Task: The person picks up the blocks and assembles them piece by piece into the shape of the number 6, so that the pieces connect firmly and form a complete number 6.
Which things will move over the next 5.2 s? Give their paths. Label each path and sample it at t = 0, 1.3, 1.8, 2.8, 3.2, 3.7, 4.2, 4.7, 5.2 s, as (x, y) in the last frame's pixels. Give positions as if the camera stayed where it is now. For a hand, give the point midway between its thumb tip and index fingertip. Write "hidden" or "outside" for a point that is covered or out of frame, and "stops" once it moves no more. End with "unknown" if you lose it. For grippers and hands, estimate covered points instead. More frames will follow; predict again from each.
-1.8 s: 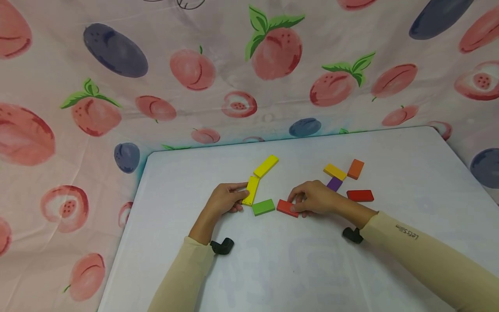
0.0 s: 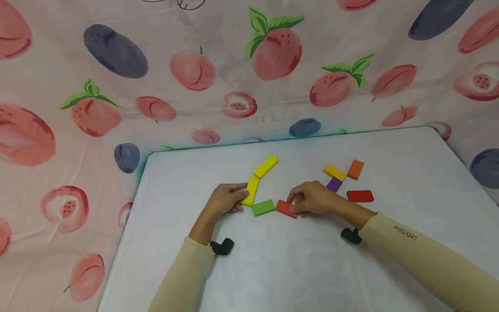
purple rectangular block: (334, 185) hidden (329, 191) (331, 190) (329, 198) (328, 204) (328, 204) (324, 215) (320, 223)
right hand: (290, 208) (309, 197) (322, 187) (330, 188) (329, 198) (326, 203) (326, 202) (321, 210) (316, 217)

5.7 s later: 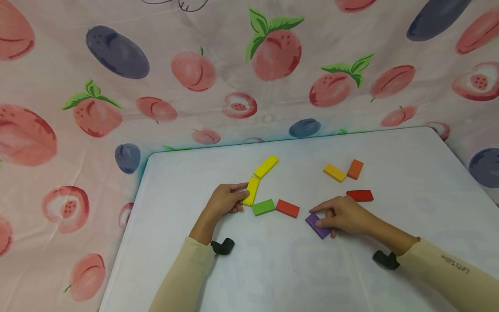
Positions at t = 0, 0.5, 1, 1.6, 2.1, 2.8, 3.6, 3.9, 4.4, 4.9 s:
purple rectangular block: (318, 226) (315, 228) (312, 229) (310, 230) (309, 231) (306, 232) (302, 232) stops
right hand: (313, 220) (311, 223) (309, 224) (307, 225) (309, 225) (307, 228) (305, 228) stops

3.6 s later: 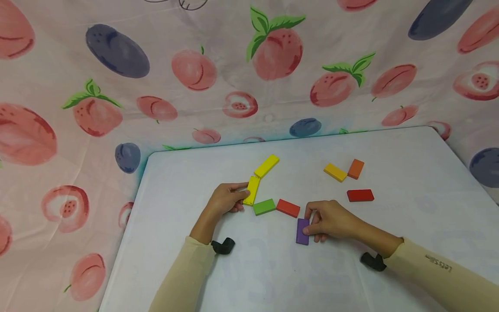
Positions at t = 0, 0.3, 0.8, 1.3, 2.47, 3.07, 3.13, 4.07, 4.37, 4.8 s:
right hand: (306, 228) (305, 228) (304, 227) (304, 227) (307, 221) (329, 199) (332, 196) (361, 192) (361, 195) (359, 198)

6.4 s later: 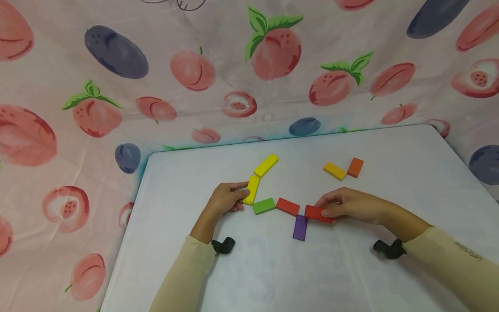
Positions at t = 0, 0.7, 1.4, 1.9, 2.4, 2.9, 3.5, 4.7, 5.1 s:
red rectangular block: (320, 214) (291, 222) (274, 232) (275, 231) (275, 231) (275, 233) (278, 238) stops
right hand: (319, 211) (293, 220) (277, 230) (280, 230) (285, 235) (286, 242) (291, 247) (304, 241) (302, 242)

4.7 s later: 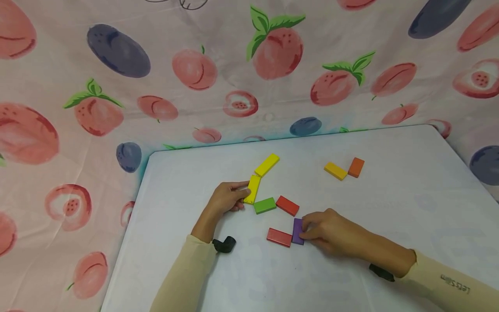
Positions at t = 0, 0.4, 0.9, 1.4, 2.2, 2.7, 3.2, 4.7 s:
right hand: (305, 241) (302, 241) (303, 240) (296, 228) (299, 228) (303, 240) (305, 238) (284, 237)

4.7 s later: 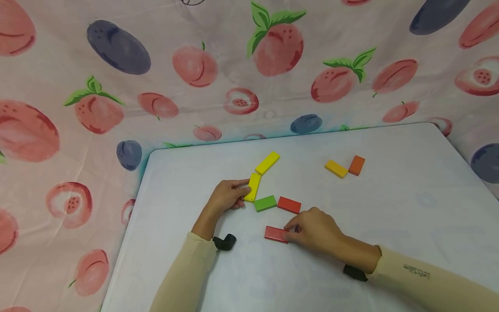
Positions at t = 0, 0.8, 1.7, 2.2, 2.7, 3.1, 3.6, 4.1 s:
red rectangular block: (277, 234) (280, 237) (283, 241) stops
right hand: (285, 235) (288, 238) (291, 239) (291, 238) (291, 238) (292, 238) (292, 234) (305, 204)

